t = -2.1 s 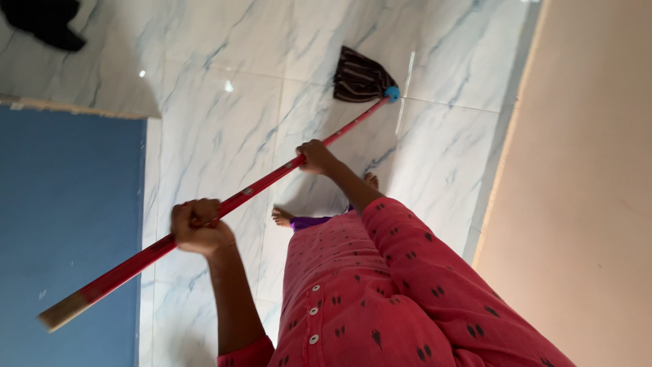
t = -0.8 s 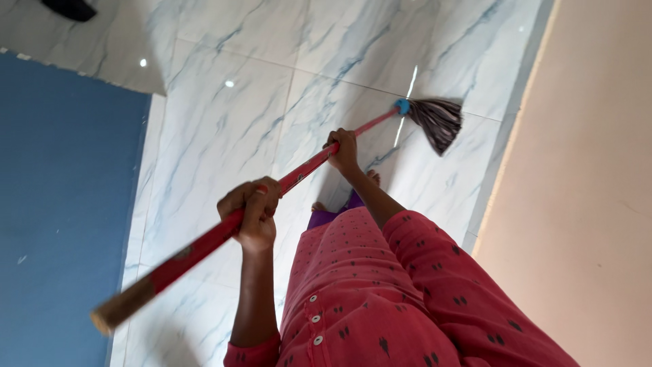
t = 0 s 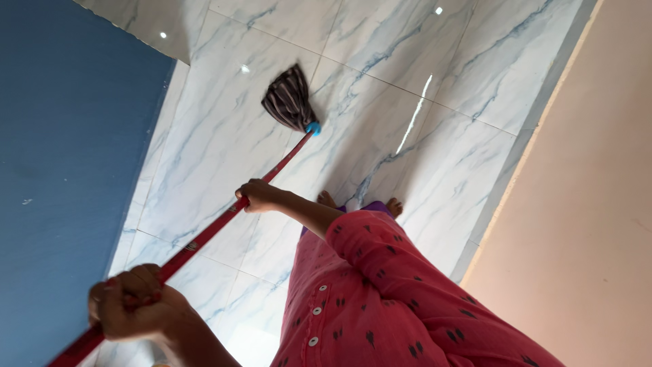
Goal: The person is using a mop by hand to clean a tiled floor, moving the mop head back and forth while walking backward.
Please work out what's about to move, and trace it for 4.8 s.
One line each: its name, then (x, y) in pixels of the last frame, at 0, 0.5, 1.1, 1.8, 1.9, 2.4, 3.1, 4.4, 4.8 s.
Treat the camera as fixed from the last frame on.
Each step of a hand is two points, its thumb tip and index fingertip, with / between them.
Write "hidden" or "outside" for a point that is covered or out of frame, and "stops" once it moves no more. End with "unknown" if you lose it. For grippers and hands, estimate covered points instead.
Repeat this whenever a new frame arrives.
red-handled string mop: (244, 201) (363, 171) (472, 204) (363, 197) (330, 193) (205, 237) (352, 223) (340, 258) (208, 256)
left hand: (116, 287)/(132, 310) (274, 183)/(275, 204) (462, 197)/(446, 210) (324, 255)/(314, 271) (279, 263)/(272, 278) (88, 341)/(92, 366) (271, 242)/(268, 262) (291, 323)/(295, 328) (94, 366)/outside
right hand: (247, 209)/(243, 203) (348, 178)/(347, 173) (437, 201)/(443, 198) (351, 187)/(359, 188) (323, 180)/(331, 183) (222, 232)/(223, 226) (344, 216)/(348, 213) (337, 233)/(346, 235) (229, 240)/(231, 234)

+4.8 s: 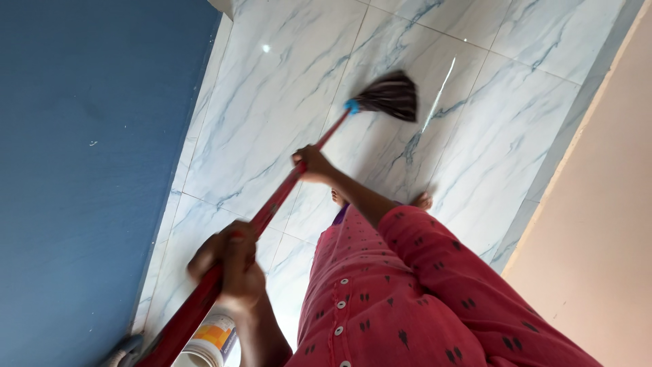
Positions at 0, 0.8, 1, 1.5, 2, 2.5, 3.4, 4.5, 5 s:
red-handled string mop: (300, 169) (412, 186) (463, 203) (477, 253) (417, 234) (274, 213) (374, 240) (422, 293) (286, 259)
left hand: (230, 235)/(239, 246) (349, 186)/(345, 205) (424, 195)/(416, 211) (473, 237)/(457, 250) (397, 263)/(395, 268) (175, 300)/(190, 304) (287, 264)/(285, 286) (405, 310)/(385, 322) (193, 338)/(191, 359)
right hand: (300, 175)/(302, 168) (395, 187)/(399, 183) (437, 200)/(444, 194) (443, 243)/(452, 243) (399, 216)/(408, 220) (284, 202)/(284, 199) (359, 229)/(364, 226) (409, 266)/(410, 271) (294, 234)/(300, 232)

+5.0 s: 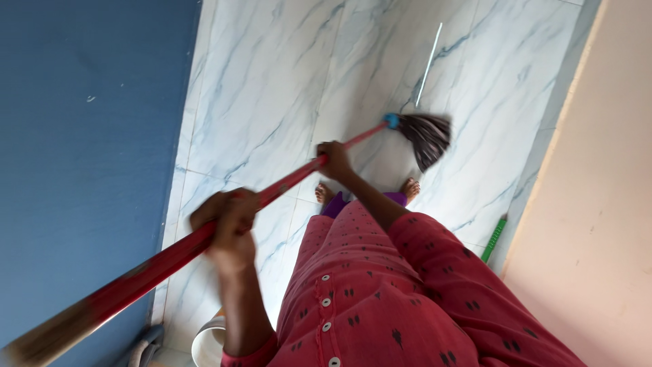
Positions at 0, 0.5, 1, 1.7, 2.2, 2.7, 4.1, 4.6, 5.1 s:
red-handled string mop: (318, 162) (255, 215) (380, 195) (466, 230) (387, 224) (245, 185) (402, 221) (382, 230) (227, 199)
left hand: (240, 203)/(241, 224) (99, 292)/(115, 319) (293, 201)/(296, 218) (449, 226)/(433, 239) (352, 237)/(335, 254) (163, 265)/(170, 271) (342, 210)/(334, 224) (340, 240)/(327, 254) (137, 271)/(143, 270)
right hand: (316, 163)/(322, 160) (259, 221)/(257, 212) (369, 193)/(372, 190) (437, 218)/(444, 216) (376, 209)/(382, 210) (260, 174)/(264, 172) (392, 218)/(401, 214) (372, 213)/(385, 213) (244, 180)/(254, 184)

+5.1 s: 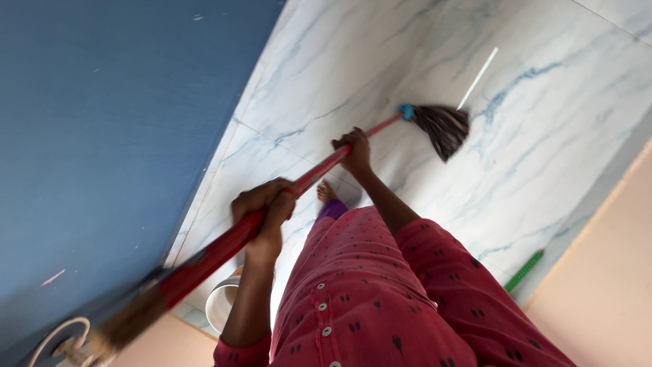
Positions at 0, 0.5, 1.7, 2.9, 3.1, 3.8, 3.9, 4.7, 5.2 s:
red-handled string mop: (342, 152) (188, 169) (441, 245) (176, 225) (160, 247) (341, 260) (368, 268) (328, 250) (151, 253)
left hand: (287, 195)/(295, 196) (110, 244)/(111, 274) (421, 224)/(410, 237) (110, 325)/(101, 349) (67, 345)/outside (273, 284)/(267, 299) (314, 277)/(304, 289) (275, 284)/(256, 290) (55, 361)/outside
right hand: (334, 140)/(343, 147) (191, 180)/(214, 168) (425, 235)/(434, 233) (201, 211)/(209, 207) (187, 236)/(194, 228) (341, 242)/(350, 241) (363, 250)/(372, 250) (340, 221)/(349, 227) (180, 224)/(190, 223)

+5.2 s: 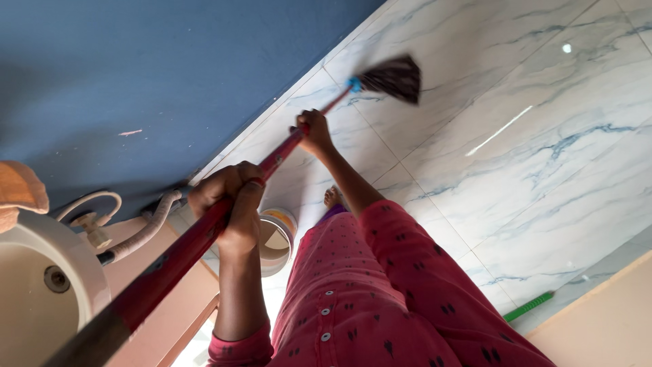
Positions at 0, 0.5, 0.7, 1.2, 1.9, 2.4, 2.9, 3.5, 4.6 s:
red-handled string mop: (302, 133) (300, 166) (344, 192) (446, 250) (472, 256) (369, 182) (270, 242) (371, 136) (381, 182)
left hand: (251, 184)/(236, 206) (218, 199)/(202, 222) (268, 220)/(255, 238) (420, 235)/(405, 247) (488, 262)/(466, 256) (346, 238)/(347, 246) outside (325, 211)/(332, 215) (416, 268)/(417, 284)
right hand: (292, 128)/(304, 130) (292, 164)/(302, 161) (327, 187)/(338, 186) (419, 237)/(424, 236) (453, 237)/(458, 244) (357, 167)/(366, 168) (265, 250)/(275, 242) (363, 142)/(364, 143) (369, 165)/(376, 161)

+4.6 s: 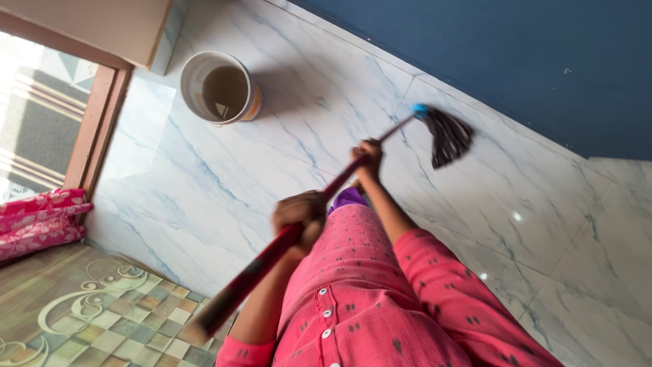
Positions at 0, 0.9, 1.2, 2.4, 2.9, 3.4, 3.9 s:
red-handled string mop: (360, 161) (262, 208) (349, 207) (271, 149) (287, 184) (369, 186) (376, 194)
left hand: (320, 217)/(306, 224) (173, 279)/(164, 303) (287, 212)/(283, 227) (256, 240)/(255, 259) (234, 281)/(240, 309) (303, 188)/(298, 205) (360, 191)/(337, 193)
right hand: (357, 151)/(364, 155) (276, 193)/(279, 190) (347, 198)/(360, 200) (274, 147)/(279, 144) (291, 180)/(296, 180) (364, 185)/(375, 187) (376, 191)/(378, 183)

